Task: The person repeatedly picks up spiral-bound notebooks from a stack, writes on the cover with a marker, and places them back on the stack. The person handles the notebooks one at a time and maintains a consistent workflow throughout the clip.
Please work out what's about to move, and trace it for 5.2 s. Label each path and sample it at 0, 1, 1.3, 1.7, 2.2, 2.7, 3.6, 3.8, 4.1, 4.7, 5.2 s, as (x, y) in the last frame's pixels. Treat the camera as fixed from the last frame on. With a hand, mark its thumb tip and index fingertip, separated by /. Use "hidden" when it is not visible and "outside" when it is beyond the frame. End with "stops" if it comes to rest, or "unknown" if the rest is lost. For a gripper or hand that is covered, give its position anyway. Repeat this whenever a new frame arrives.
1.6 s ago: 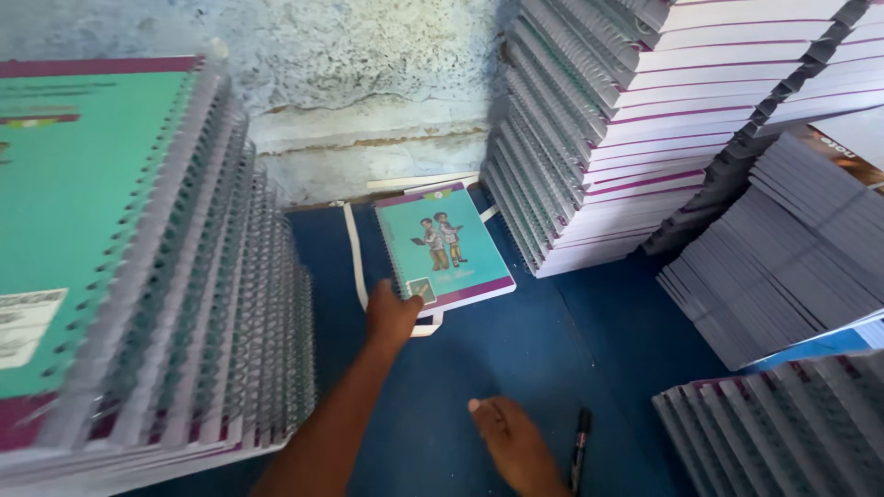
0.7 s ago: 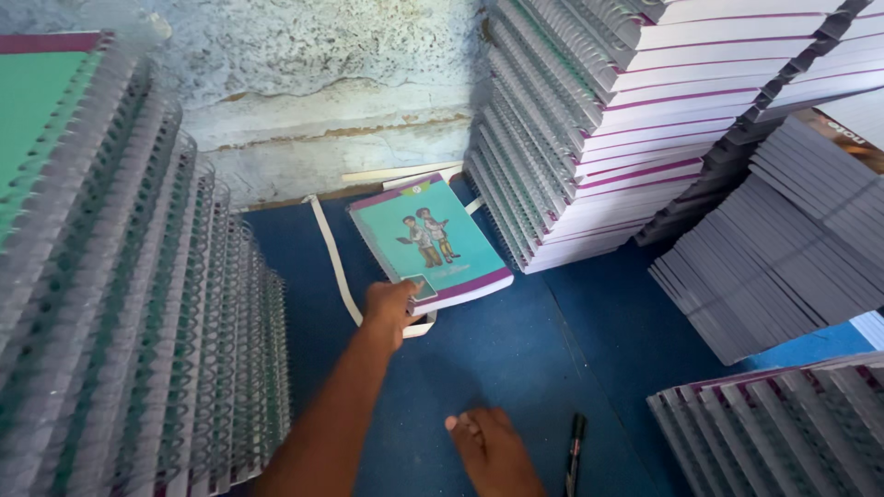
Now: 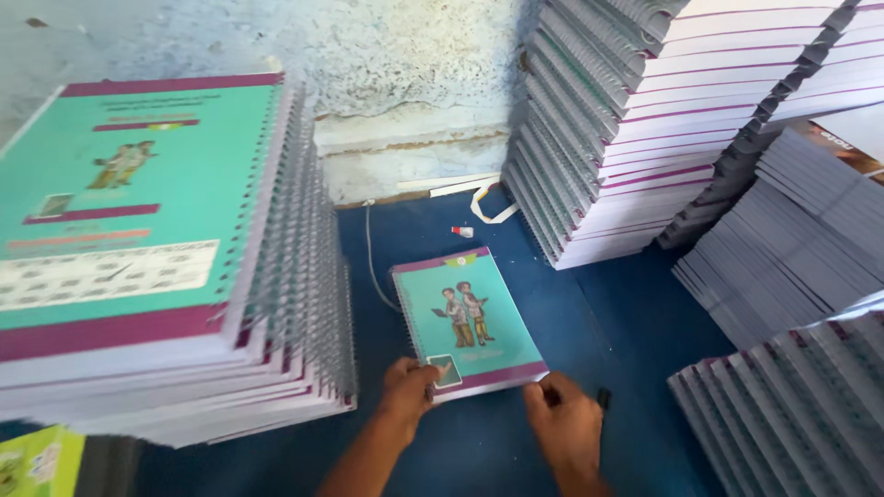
teal spiral notebook with purple bands: (467, 322) outside (363, 406) outside (427, 496) (424, 473) (417, 495) stops
black marker pen: (602, 409) (602, 409) (602, 409) (602, 409) (602, 409) (602, 409) (576, 441) (564, 450) (558, 461) stops
left hand: (438, 369)/(431, 368) (469, 441)/(444, 405) (487, 430)/(488, 420) (467, 417)/(472, 418) (449, 413)/(431, 383) (443, 415)/(431, 395) (446, 428)/(426, 416) stops
right hand: (533, 383)/(539, 388) (419, 401)/(437, 377) (465, 361)/(472, 351) (521, 353)/(531, 359) (548, 383)/(553, 356) (575, 400)/(586, 390) (552, 431)/(549, 434) (547, 445)/(528, 435) (524, 466)/(515, 458) stops

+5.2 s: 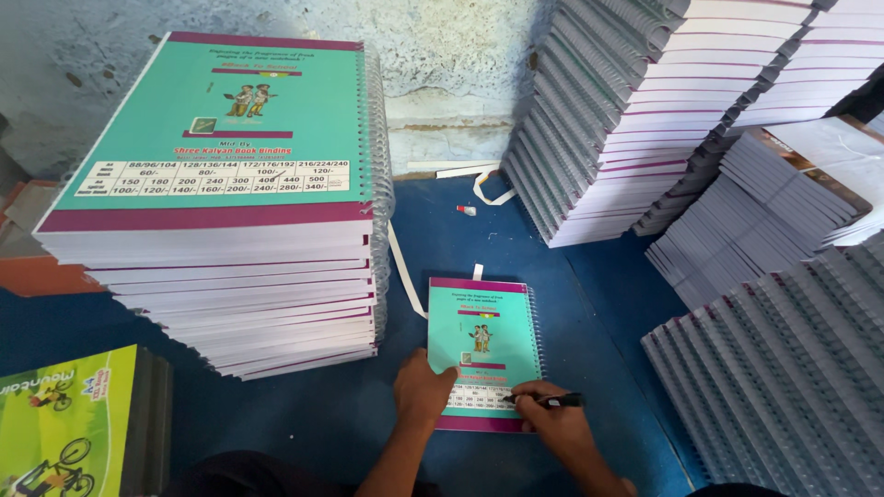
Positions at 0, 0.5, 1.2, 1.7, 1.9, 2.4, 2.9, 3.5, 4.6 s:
black marker pen: (547, 400) (559, 380) (527, 367) (520, 367) (519, 361) (541, 348) (513, 353) (469, 366) (516, 345)
left hand: (455, 370)/(436, 361) (464, 383)/(432, 355) (500, 360)/(506, 351) (499, 355)/(509, 350) (491, 348)/(497, 341) (473, 346)/(480, 348) (470, 340)/(478, 340) (427, 333)/(459, 330) (447, 329)/(463, 332)
right hand: (520, 398)/(513, 393) (534, 368)/(540, 403) (509, 378)/(499, 380) (496, 375)/(490, 355) (511, 370)/(502, 366) (569, 342)/(555, 342) (538, 354)/(529, 353) (494, 388)/(490, 384) (522, 379)/(518, 381)

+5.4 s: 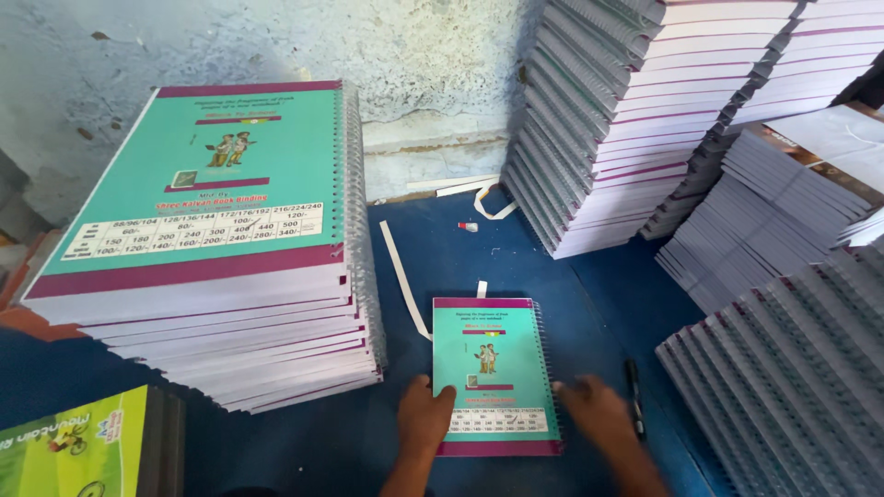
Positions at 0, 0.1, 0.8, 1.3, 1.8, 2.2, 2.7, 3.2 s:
teal spiral notebook with purple bands: (492, 373) (489, 373) (492, 376) (523, 366) (637, 407) (848, 350) (797, 107) outside
left hand: (448, 387)/(432, 384) (446, 390)/(437, 389) (446, 396)/(433, 397) (464, 379)/(469, 389) (525, 349)/(525, 327) (592, 235)/(592, 237) (577, 87)/(566, 110) outside/(525, 26)
right hand: (556, 386)/(581, 382) (540, 385)/(564, 381) (530, 378)/(532, 371) (559, 370)/(563, 345) (634, 350)/(617, 323) (765, 267)/(701, 259) (749, 127)/(698, 155) (670, 23)/(647, 72)

